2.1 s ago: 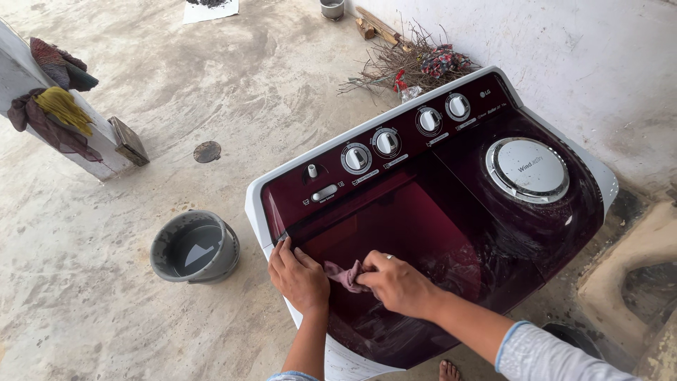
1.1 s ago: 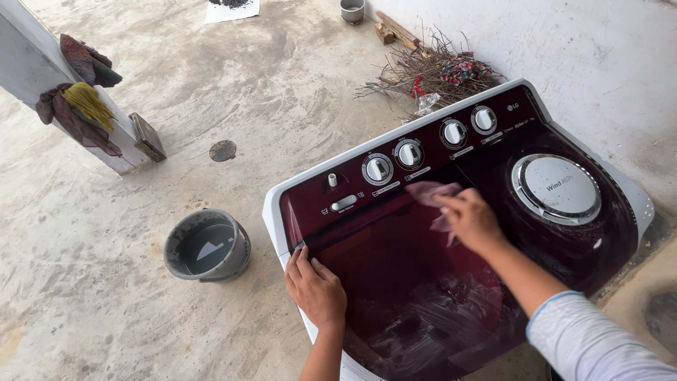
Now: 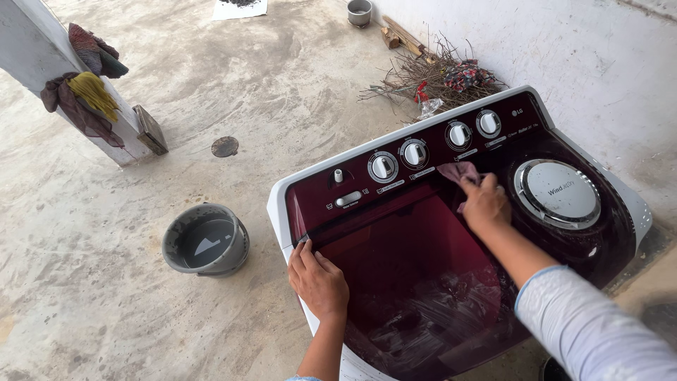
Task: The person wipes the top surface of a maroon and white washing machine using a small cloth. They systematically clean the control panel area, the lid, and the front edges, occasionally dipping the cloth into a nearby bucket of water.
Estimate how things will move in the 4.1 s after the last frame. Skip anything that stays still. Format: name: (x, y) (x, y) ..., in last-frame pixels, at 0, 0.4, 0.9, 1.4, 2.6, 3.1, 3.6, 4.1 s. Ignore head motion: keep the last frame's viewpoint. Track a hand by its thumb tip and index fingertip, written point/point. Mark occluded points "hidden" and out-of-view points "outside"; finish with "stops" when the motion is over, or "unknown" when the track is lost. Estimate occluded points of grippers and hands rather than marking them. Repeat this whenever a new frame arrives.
small pink cloth: (459, 175) (375, 248) (500, 203) (511, 230) (551, 271) (514, 308) (494, 293) (486, 314)
left hand: (317, 253)/(307, 241) (320, 251)/(309, 239) (446, 271)/(419, 244) (450, 353)/(407, 274) (421, 332)/(393, 276) (410, 316)/(388, 279) (417, 334)/(389, 275) (405, 319)/(383, 272)
right hand: (463, 196)/(463, 177) (401, 261)/(385, 253) (513, 233)/(496, 215) (524, 245)/(508, 235) (570, 283)/(557, 271) (533, 289)/(510, 276) (502, 294)/(492, 286) (495, 319)/(481, 321)

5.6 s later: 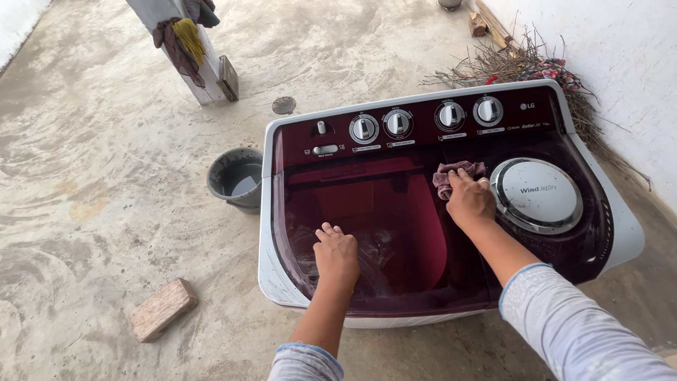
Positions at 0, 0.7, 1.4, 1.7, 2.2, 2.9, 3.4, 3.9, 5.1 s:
small pink cloth: (455, 177) (407, 220) (452, 210) (434, 238) (407, 231) (358, 208) (407, 239) (356, 229) (373, 209)
left hand: (342, 257)/(335, 226) (337, 281)/(333, 232) (332, 268)/(327, 231) (329, 275)/(324, 233) (338, 285)/(326, 229) (402, 208)/(384, 186) (443, 252)/(439, 219) (380, 233)/(375, 198) (396, 212)/(379, 182)
right hand: (459, 191)/(452, 171) (407, 206)/(411, 201) (476, 155)/(472, 140) (443, 193)/(433, 183) (449, 231)/(445, 213) (458, 238)/(448, 216) stops

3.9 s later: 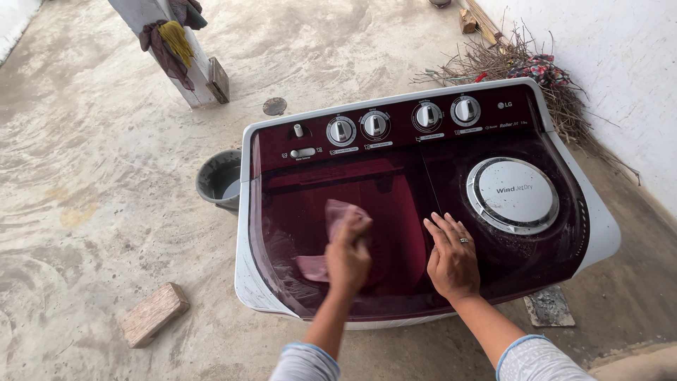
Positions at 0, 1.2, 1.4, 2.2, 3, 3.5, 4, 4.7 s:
small pink cloth: (336, 235) (354, 214) (304, 224) (306, 218) (374, 167) (304, 175) (325, 219) (373, 176)
left hand: (360, 239)/(354, 204) (376, 217)/(358, 187) (328, 223)/(310, 202) (338, 230)/(321, 203) (401, 188)/(401, 158) (318, 193)/(318, 163) (345, 246)/(346, 213) (350, 186)/(352, 186)
right hand: (438, 241)/(428, 220) (441, 244)/(433, 219) (438, 244)/(431, 219) (435, 240)/(435, 212) (442, 241)/(443, 219) stops

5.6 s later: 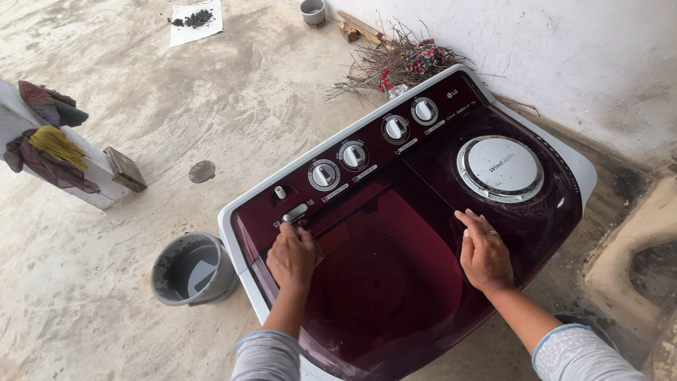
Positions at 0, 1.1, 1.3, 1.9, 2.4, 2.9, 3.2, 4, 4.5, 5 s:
small pink cloth: (312, 246) (441, 294) (336, 269) (423, 256) (375, 193) (418, 174) (455, 206) (353, 199) (371, 248) (366, 231)
left hand: (300, 227)/(293, 235) (438, 290)/(430, 289) (331, 256)/(325, 265) (419, 257)/(417, 251) (364, 185)/(361, 188) (419, 166)/(414, 169) (452, 198)/(449, 199) (350, 189)/(345, 193) (372, 250)/(370, 243) (359, 226)/(355, 227)
right hand: (467, 230)/(461, 211) (467, 234)/(458, 215) (467, 232)/(459, 213) (458, 206)/(451, 201) (463, 203)/(454, 202) (472, 197)/(462, 183) (480, 189)/(479, 163) (469, 192)/(458, 183) (463, 199)/(455, 187) (462, 198)/(455, 189)

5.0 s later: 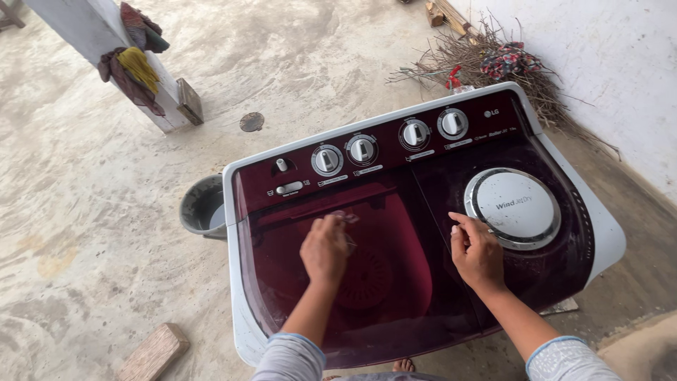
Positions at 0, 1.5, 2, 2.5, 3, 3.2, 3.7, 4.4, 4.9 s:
small pink cloth: (346, 229) (283, 206) (242, 213) (244, 230) (251, 256) (250, 272) (267, 316) (222, 291) (255, 226)
left hand: (340, 221)/(337, 222) (280, 201)/(276, 198) (239, 205)/(243, 202) (246, 229)/(246, 222) (252, 254)/(254, 248) (254, 268)/(255, 262) (264, 312)/(265, 305) (217, 276)/(230, 271) (249, 211)/(252, 209)
right hand: (455, 227)/(452, 215) (323, 253)/(333, 226) (312, 261)/(334, 233) (307, 259)/(330, 233) (310, 259)/(333, 233) (311, 262)/(337, 236) (311, 273)/(332, 245) (308, 269)/(328, 245) (305, 272)/(320, 255)

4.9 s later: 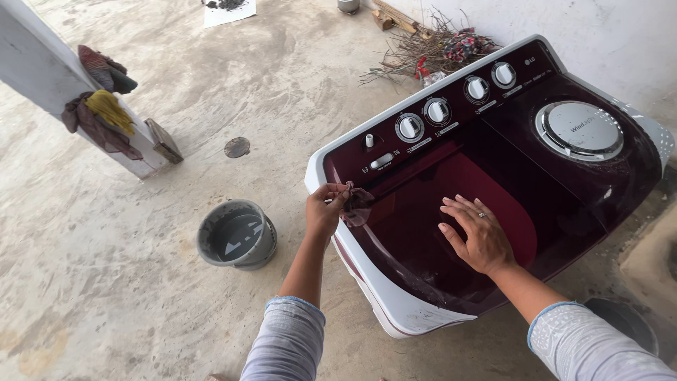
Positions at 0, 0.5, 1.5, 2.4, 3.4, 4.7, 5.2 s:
small pink cloth: (357, 205) (360, 201) (419, 271) (382, 216) (468, 148) (430, 236) (445, 184)
left hand: (348, 191)/(347, 190) (356, 218)/(357, 196) (414, 289)/(416, 269) (374, 271)/(338, 215) (363, 261)/(348, 230) (364, 273)/(340, 234) (417, 235)/(407, 181)
right hand: (442, 225)/(444, 209) (441, 226)/(442, 211) (447, 222)/(445, 211) (390, 246)/(377, 230) (477, 170)/(466, 146) (463, 255)/(435, 238) (450, 210)/(442, 187)

